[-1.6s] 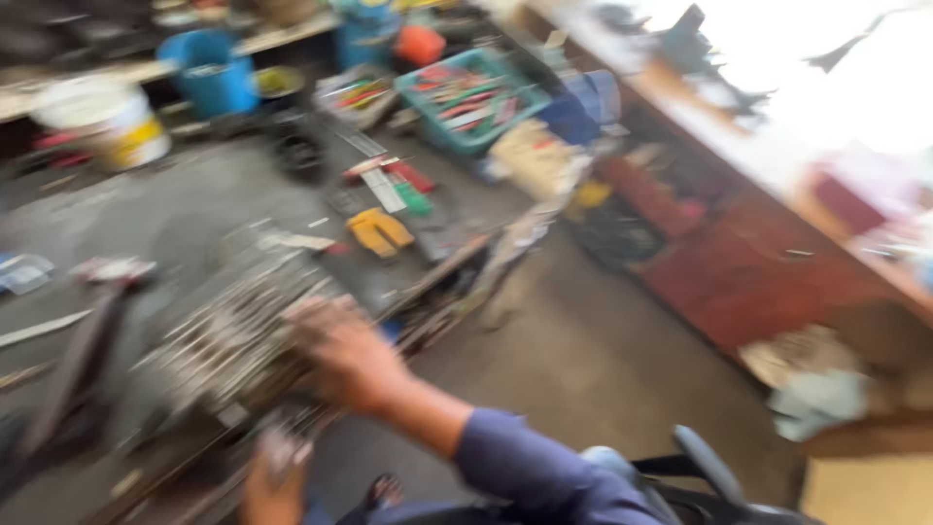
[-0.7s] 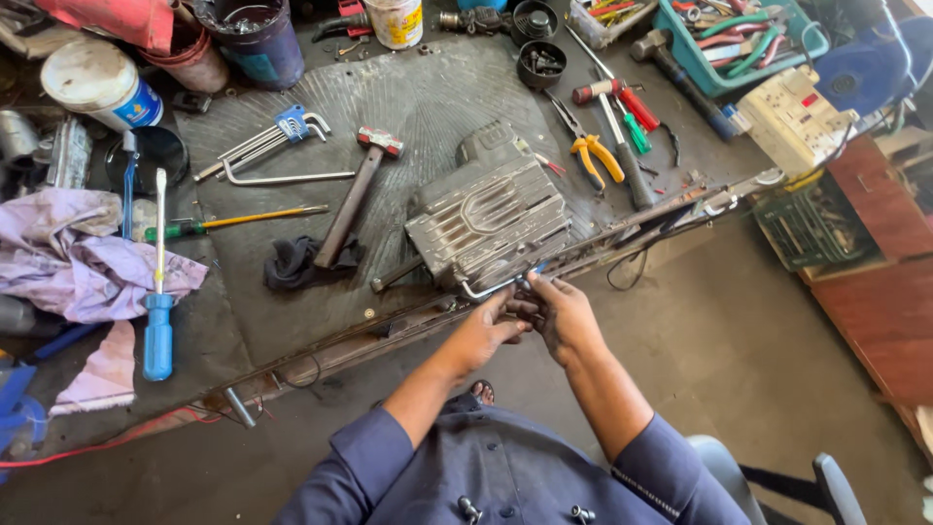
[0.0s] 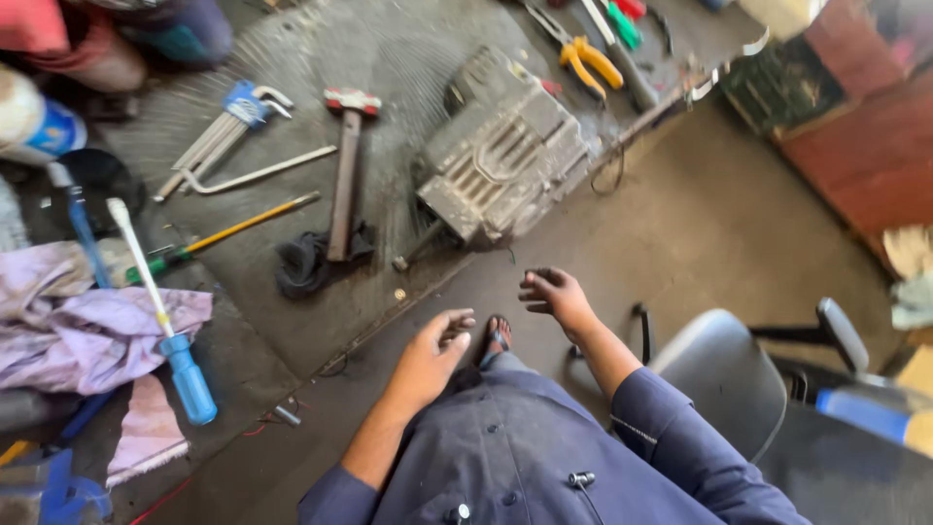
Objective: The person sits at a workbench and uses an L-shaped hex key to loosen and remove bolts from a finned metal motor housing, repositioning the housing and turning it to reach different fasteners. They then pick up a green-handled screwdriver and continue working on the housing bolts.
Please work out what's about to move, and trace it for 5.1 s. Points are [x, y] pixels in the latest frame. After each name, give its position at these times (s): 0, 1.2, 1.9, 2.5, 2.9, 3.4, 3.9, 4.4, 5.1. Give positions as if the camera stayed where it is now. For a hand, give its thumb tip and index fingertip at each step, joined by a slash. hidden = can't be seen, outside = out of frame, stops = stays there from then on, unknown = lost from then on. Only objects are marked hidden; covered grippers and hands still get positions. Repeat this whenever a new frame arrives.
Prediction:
L-shaped silver hex key: hidden [486, 323] [511, 323] [553, 373] [499, 317] [484, 285] [496, 275] stops
left hand: [466, 340]/[469, 318] [483, 332]/[474, 323] [517, 323]/[512, 307] [534, 388]/[535, 373] [493, 353]/[495, 329] [505, 294]/[495, 277] [527, 288]/[524, 268] [510, 306]/[505, 285] [501, 269]/[489, 266]
right hand: [517, 266]/[512, 263] [499, 434]/[504, 422] [510, 394]/[510, 391] [570, 347]/[557, 358] [531, 282]/[522, 285] [502, 250]/[496, 256] [503, 244]/[499, 251] [499, 247]/[494, 251] [494, 248]/[476, 246]

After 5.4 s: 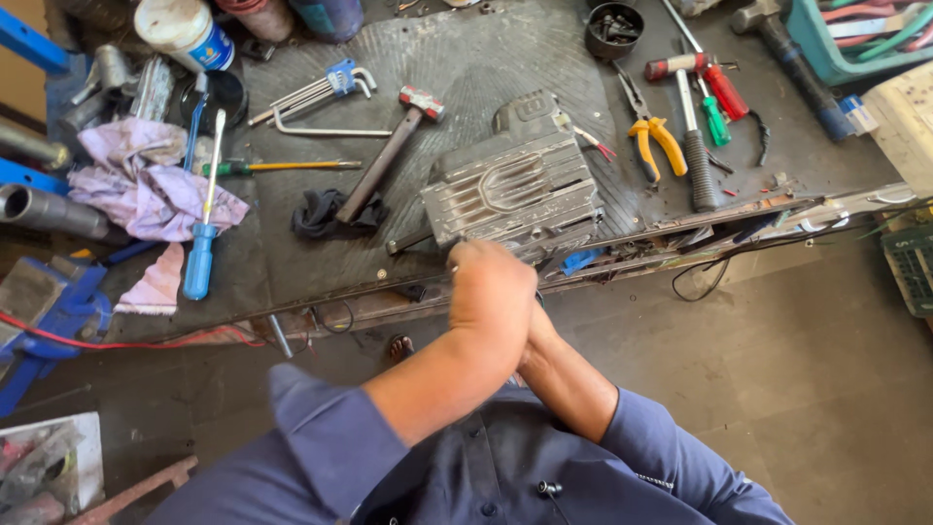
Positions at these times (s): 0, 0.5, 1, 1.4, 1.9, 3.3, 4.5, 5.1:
L-shaped silver hex key: [458, 295] [461, 298] [512, 320] [504, 320] [491, 316] [493, 317] [505, 324] [505, 338]
small socket-head bolt: hidden hidden hidden hidden [474, 258] [477, 256] [481, 273] [493, 288]
left hand: [490, 279]/[481, 273] [447, 306]/[447, 297] [479, 300]/[453, 294] [493, 304]/[504, 297] [496, 299]/[498, 293] [485, 288]/[502, 292] [502, 316]/[512, 320] [501, 321]/[509, 329]
right hand: [480, 267]/[471, 264] [481, 286]/[481, 281] [538, 342]/[528, 357] [537, 366]/[522, 378] [505, 371]/[495, 388] [505, 378]/[497, 375] [512, 370]/[533, 381] [559, 387]/[529, 412]

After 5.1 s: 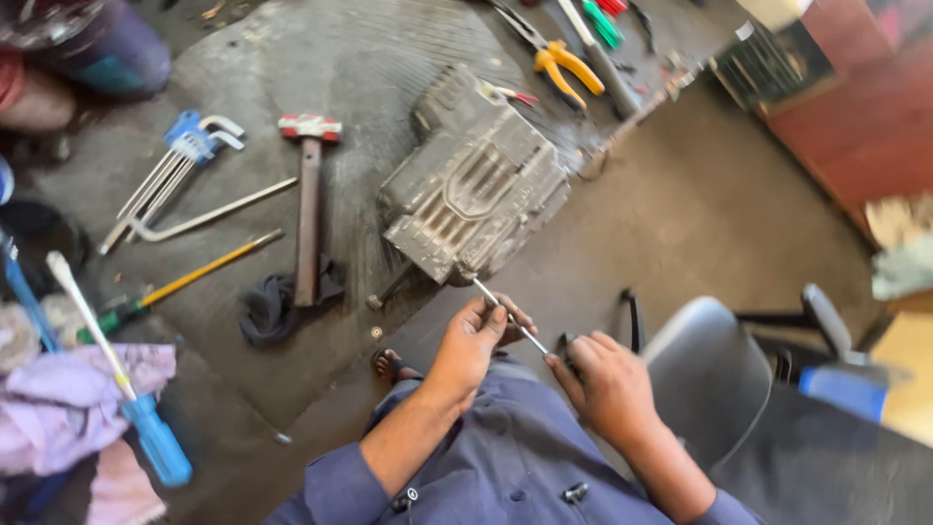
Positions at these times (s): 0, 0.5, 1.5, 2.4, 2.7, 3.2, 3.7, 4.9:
L-shaped silver hex key: [515, 321] [511, 314] [506, 309] stops
small socket-head bolt: [474, 279] [467, 272] [456, 262] stops
left hand: [504, 307]/[514, 311] [494, 293]/[505, 297] [508, 295]/[501, 303] [496, 299]/[498, 280] [497, 296]/[496, 290] [498, 289]/[507, 290] [498, 293]/[498, 282] [492, 299]/[496, 282]
right hand: [585, 337]/[570, 371] [544, 352]/[541, 352] [540, 353]/[534, 353] [559, 320]/[528, 326] [530, 339]/[526, 341] [570, 294]/[531, 332] [526, 332]/[518, 340] [521, 318]/[513, 327]

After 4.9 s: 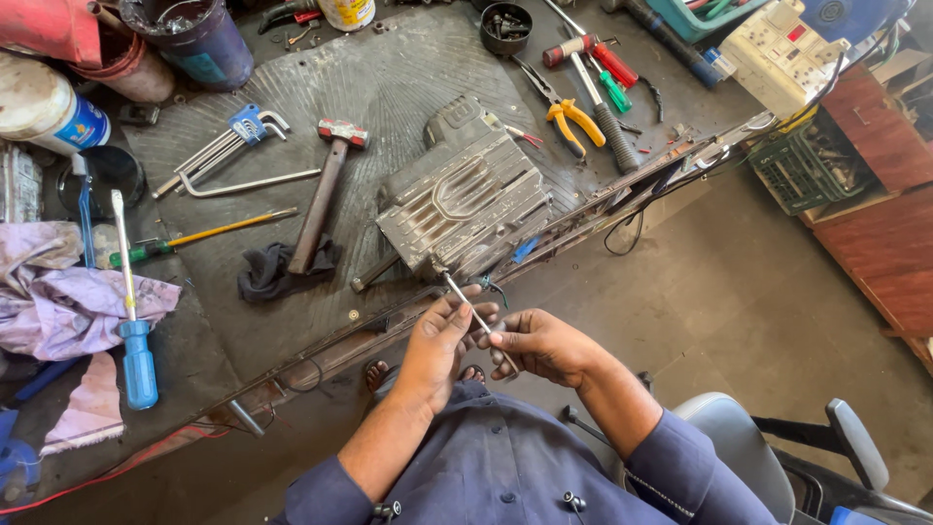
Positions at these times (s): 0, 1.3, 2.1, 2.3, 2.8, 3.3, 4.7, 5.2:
L-shaped silver hex key: [480, 321] [474, 322] [480, 321] [486, 326] [753, 151] [622, 376] [560, 215] [571, 203]
left hand: [467, 309]/[476, 296] [463, 302]/[467, 297] [444, 285]/[457, 293] [468, 294]/[476, 301] [518, 27]/[497, 15] [457, 115]/[463, 97] [553, 229]/[536, 218] [550, 221]/[542, 211]
right hand: [493, 335]/[485, 345] [477, 343]/[483, 349] [482, 340]/[495, 343] [495, 351]/[504, 353] [716, 159]/[722, 156] [602, 367]/[606, 364] [561, 205]/[557, 209] [571, 193]/[572, 196]

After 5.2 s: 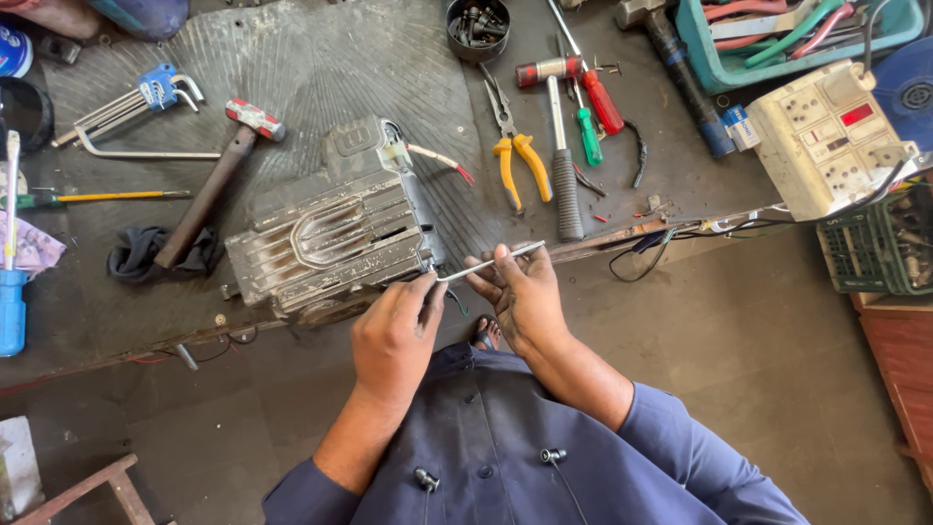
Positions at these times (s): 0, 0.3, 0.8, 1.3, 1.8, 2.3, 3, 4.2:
L-shaped silver hex key: [488, 264] [489, 261] [480, 271] [487, 269] [415, 323] hidden hidden [483, 331]
small socket-head bolt: [430, 265] [430, 265] [430, 265] [430, 265] [436, 274] [448, 278] [439, 278] [434, 293]
left hand: [442, 287]/[431, 274] [444, 290]/[435, 277] [395, 249]/[368, 201] [387, 249]/[368, 198] [373, 262]/[372, 218] [394, 362]/[389, 342] [429, 337]/[420, 335] [465, 324]/[475, 314]
right hand: [503, 247]/[510, 246] [509, 242]/[510, 245] [537, 208]/[537, 245] [522, 216]/[538, 247] [415, 350]/[387, 314] [427, 352]/[407, 334] [438, 309]/[452, 299] [532, 373]/[534, 370]

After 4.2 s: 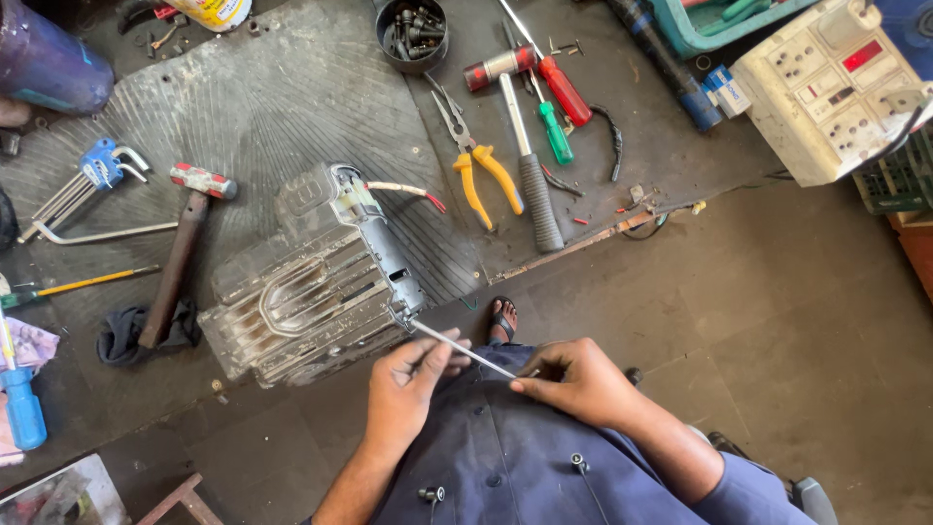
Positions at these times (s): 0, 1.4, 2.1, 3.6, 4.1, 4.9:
small socket-head bolt: [408, 319] [437, 305] [423, 292] stops
left hand: [443, 348]/[454, 333] [458, 354]/[484, 343] [454, 349]/[458, 310] [441, 338]/[459, 332] [440, 339]/[459, 328] [438, 336]/[457, 319]
right hand: [519, 386]/[522, 381] [503, 405]/[494, 402] [507, 375]/[487, 376] [468, 366]/[462, 371] [463, 375]/[452, 360] [465, 365]/[458, 358]

